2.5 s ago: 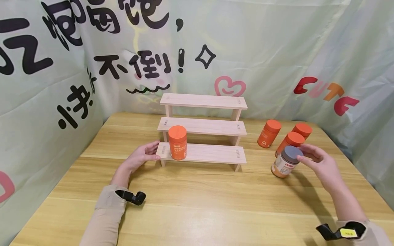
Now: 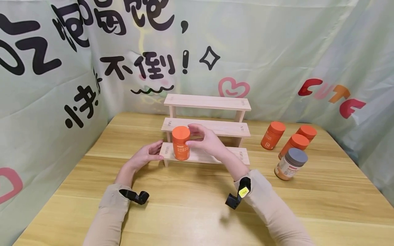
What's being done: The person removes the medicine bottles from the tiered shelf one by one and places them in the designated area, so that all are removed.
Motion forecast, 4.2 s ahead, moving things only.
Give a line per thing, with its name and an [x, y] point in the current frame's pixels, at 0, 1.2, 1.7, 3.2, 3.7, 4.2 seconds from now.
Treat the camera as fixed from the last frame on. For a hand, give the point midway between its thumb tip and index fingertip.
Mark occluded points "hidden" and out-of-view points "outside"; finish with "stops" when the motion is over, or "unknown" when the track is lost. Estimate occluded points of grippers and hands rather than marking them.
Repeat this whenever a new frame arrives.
orange medicine bottle: [181, 143] [189, 143] [204, 142] [279, 132] [311, 132] [332, 141]
right hand: [190, 134] [191, 135] [208, 134] [288, 122] [322, 123] [345, 133]

